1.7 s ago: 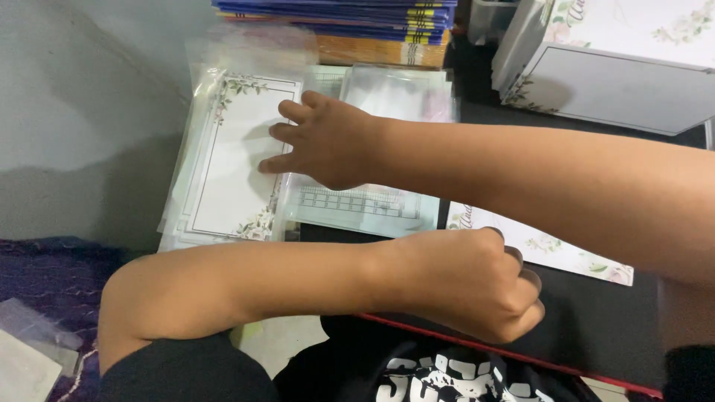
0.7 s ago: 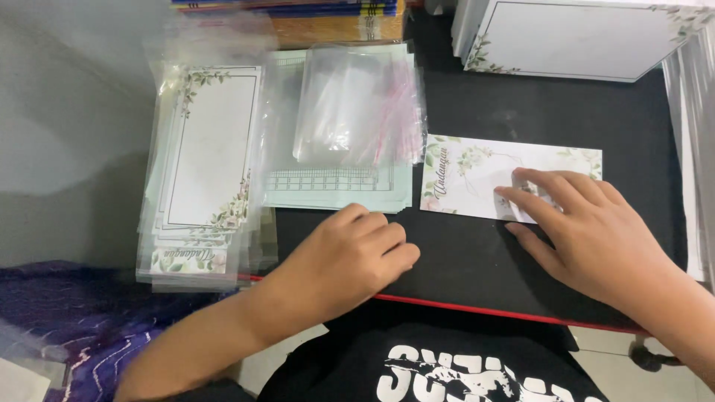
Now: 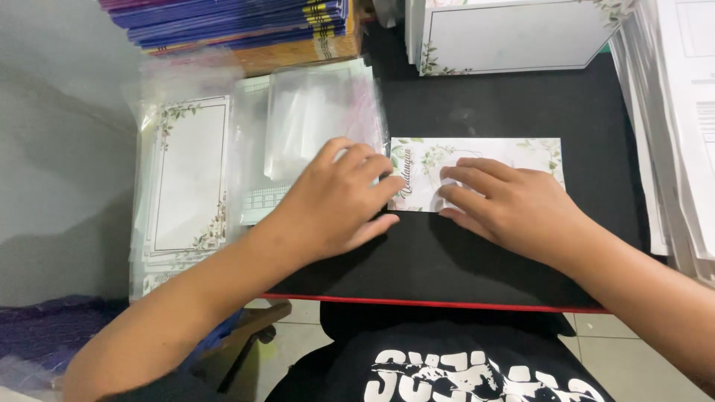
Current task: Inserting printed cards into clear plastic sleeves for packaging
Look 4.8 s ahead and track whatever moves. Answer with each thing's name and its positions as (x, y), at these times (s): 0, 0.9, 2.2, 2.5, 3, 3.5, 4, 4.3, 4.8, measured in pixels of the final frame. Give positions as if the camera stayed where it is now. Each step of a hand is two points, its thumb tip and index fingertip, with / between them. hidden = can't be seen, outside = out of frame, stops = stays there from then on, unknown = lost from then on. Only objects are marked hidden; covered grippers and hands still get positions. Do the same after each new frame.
folded floral invitation card: (477, 175) (480, 174) (518, 178) (488, 170) (502, 157) (510, 148) (491, 145) (491, 148) (469, 142)
left hand: (391, 218)/(392, 186) (406, 159)/(398, 194) (430, 215)/(437, 187) (473, 186)/(471, 189) (437, 147)/(436, 169) (425, 146)/(430, 174) (426, 164)/(430, 171) (429, 167)/(433, 174) (412, 159)/(417, 168)
right hand: (443, 209)/(447, 196) (570, 199)/(549, 186) (537, 199)/(506, 182) (503, 189)/(482, 172) (500, 178)/(485, 167) (519, 161)/(494, 157) (523, 161)/(497, 155) (494, 175)/(481, 166) (535, 163)/(506, 152)

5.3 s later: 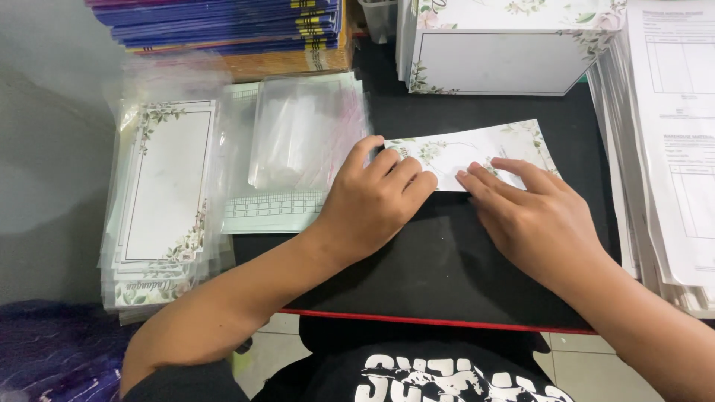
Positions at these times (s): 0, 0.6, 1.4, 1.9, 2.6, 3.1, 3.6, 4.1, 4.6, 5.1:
folded floral invitation card: (467, 160) (472, 150) (471, 163) (468, 168) (467, 155) (462, 159) (463, 161) (429, 171) (415, 185) (427, 192)
left hand: (406, 163)/(411, 187) (394, 148)/(397, 170) (419, 161)/(421, 172) (414, 161)/(413, 177) (374, 169)/(388, 188) (357, 177)/(377, 190) (371, 183)/(388, 194) (366, 186)/(382, 185) (342, 189)/(354, 184) (400, 203)/(397, 208)
right hand: (484, 191)/(462, 177) (539, 171)/(514, 170) (507, 174)/(485, 167) (500, 182)/(477, 172) (495, 193)/(478, 179) (496, 192)/(475, 183) (501, 194)/(484, 187) (517, 188)/(495, 178) (490, 220)/(475, 170) (495, 205)/(471, 195)

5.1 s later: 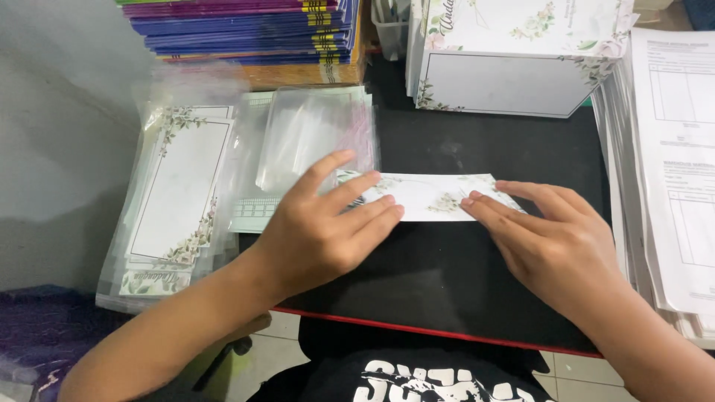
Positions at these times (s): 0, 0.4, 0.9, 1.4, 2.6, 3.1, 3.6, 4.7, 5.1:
folded floral invitation card: (422, 198) (407, 204) (479, 179) (479, 164) (477, 152) stops
clear plastic sleeve: hidden hidden hidden hidden (285, 141) (298, 143) (207, 97) (426, 229) (446, 229)
left hand: (395, 206)/(392, 210) (378, 218)/(382, 219) (370, 269)/(385, 221) (330, 256)/(325, 203) (288, 175)/(293, 156) (272, 139)/(274, 132) (126, 46)/(145, 13) (438, 191)/(430, 199) (462, 205)/(495, 163)
right hand: (489, 215)/(466, 204) (472, 224)/(457, 209) (498, 208)/(476, 185) (486, 209)/(477, 182) (463, 235)/(464, 197) (464, 237)/(465, 198) (467, 235)/(466, 199) (506, 243)/(611, 155) (440, 269)/(434, 233)

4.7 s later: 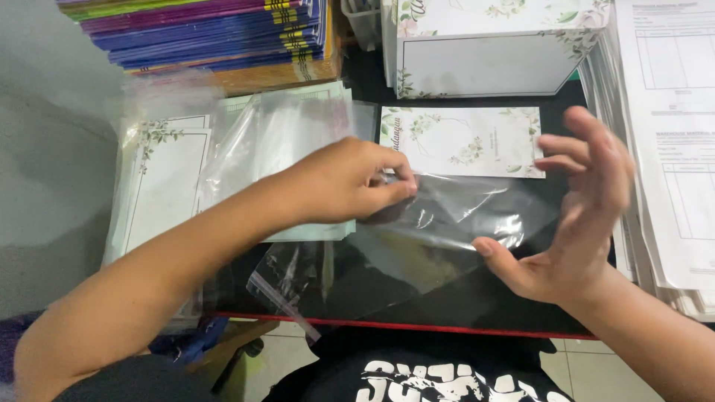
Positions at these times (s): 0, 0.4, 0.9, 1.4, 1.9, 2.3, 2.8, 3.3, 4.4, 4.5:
clear plastic sleeve: (408, 229) (428, 227) (439, 193) (442, 194) (454, 205) (455, 226) (447, 227) (443, 229) (436, 220) (437, 221)
left hand: (416, 190)/(409, 198) (443, 201)/(473, 153) (413, 257)/(427, 203) (381, 233)/(413, 209) (399, 260)/(417, 195) (378, 256)/(415, 239) (394, 265)/(409, 199) (387, 268)/(403, 204) (383, 251)/(383, 187) (382, 245)/(379, 184)
right hand: (486, 240)/(583, 143) (424, 269)/(415, 233) (429, 264)/(425, 209) (428, 245)/(441, 194) (450, 221)/(457, 222) (424, 278)/(420, 221) (424, 280)/(402, 215) (446, 275)/(439, 196) (449, 294)/(442, 208) (443, 293)/(434, 222)

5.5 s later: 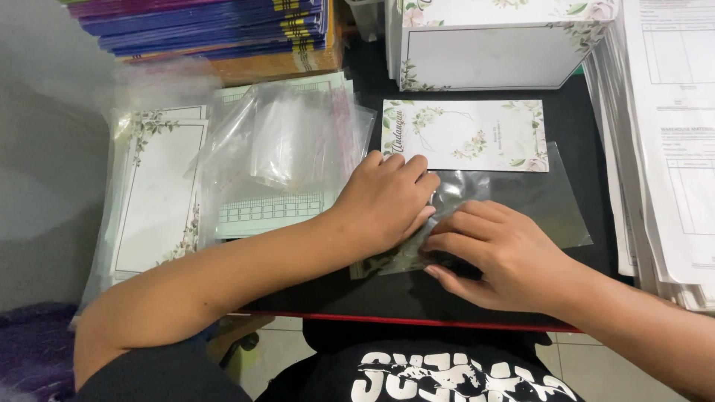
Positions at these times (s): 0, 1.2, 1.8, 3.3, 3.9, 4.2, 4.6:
clear plastic sleeve: (456, 212) (410, 166) (390, 166) (401, 129) (396, 176) (379, 192) (345, 201)
left hand: (429, 209)/(421, 189) (369, 143)/(366, 169) (353, 140)/(348, 137) (363, 123)/(352, 116) (399, 154)/(400, 94) (374, 122)/(369, 122) (365, 135)/(355, 139)
right hand: (427, 268)/(428, 249) (441, 246)/(443, 210) (383, 274)/(387, 203) (416, 229)/(420, 173) (463, 195)/(471, 167) (459, 187)/(477, 143) (425, 217)/(446, 140)

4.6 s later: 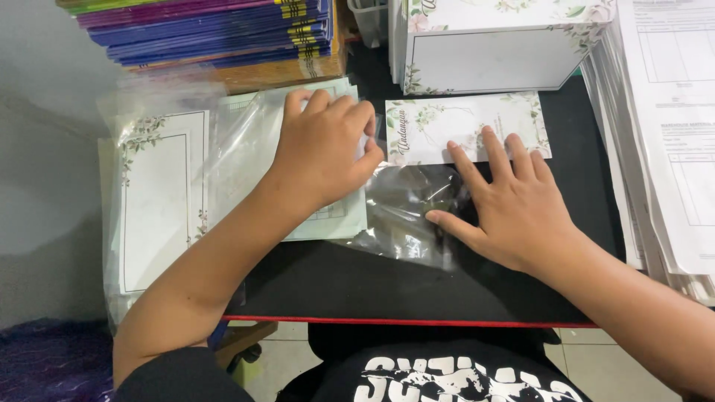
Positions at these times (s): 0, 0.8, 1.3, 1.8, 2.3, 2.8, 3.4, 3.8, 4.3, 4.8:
folded floral invitation card: (467, 128) (473, 120) (521, 167) (519, 212) (539, 196) (523, 199) (510, 223) (499, 220) (481, 210) (483, 206)
clear plastic sleeve: (357, 201) (354, 206) (354, 206) (350, 206) (351, 205) (334, 167) (342, 145) stops
left hand: (374, 136)/(364, 141) (387, 127)/(390, 151) (427, 145)/(427, 138) (396, 210)/(381, 185) (412, 222)/(397, 187) (402, 189)/(399, 136) (401, 191)/(384, 149) (386, 170)/(380, 156) (388, 170)/(375, 167) (383, 176)/(374, 174)
right hand: (434, 216)/(453, 140) (430, 223)/(445, 166) (490, 159)/(481, 164) (451, 243)/(497, 167) (475, 220)/(522, 127) (479, 238)/(492, 156) (462, 258)/(463, 176) (455, 256)/(454, 181) (447, 247)/(443, 179) (450, 246)/(445, 179)

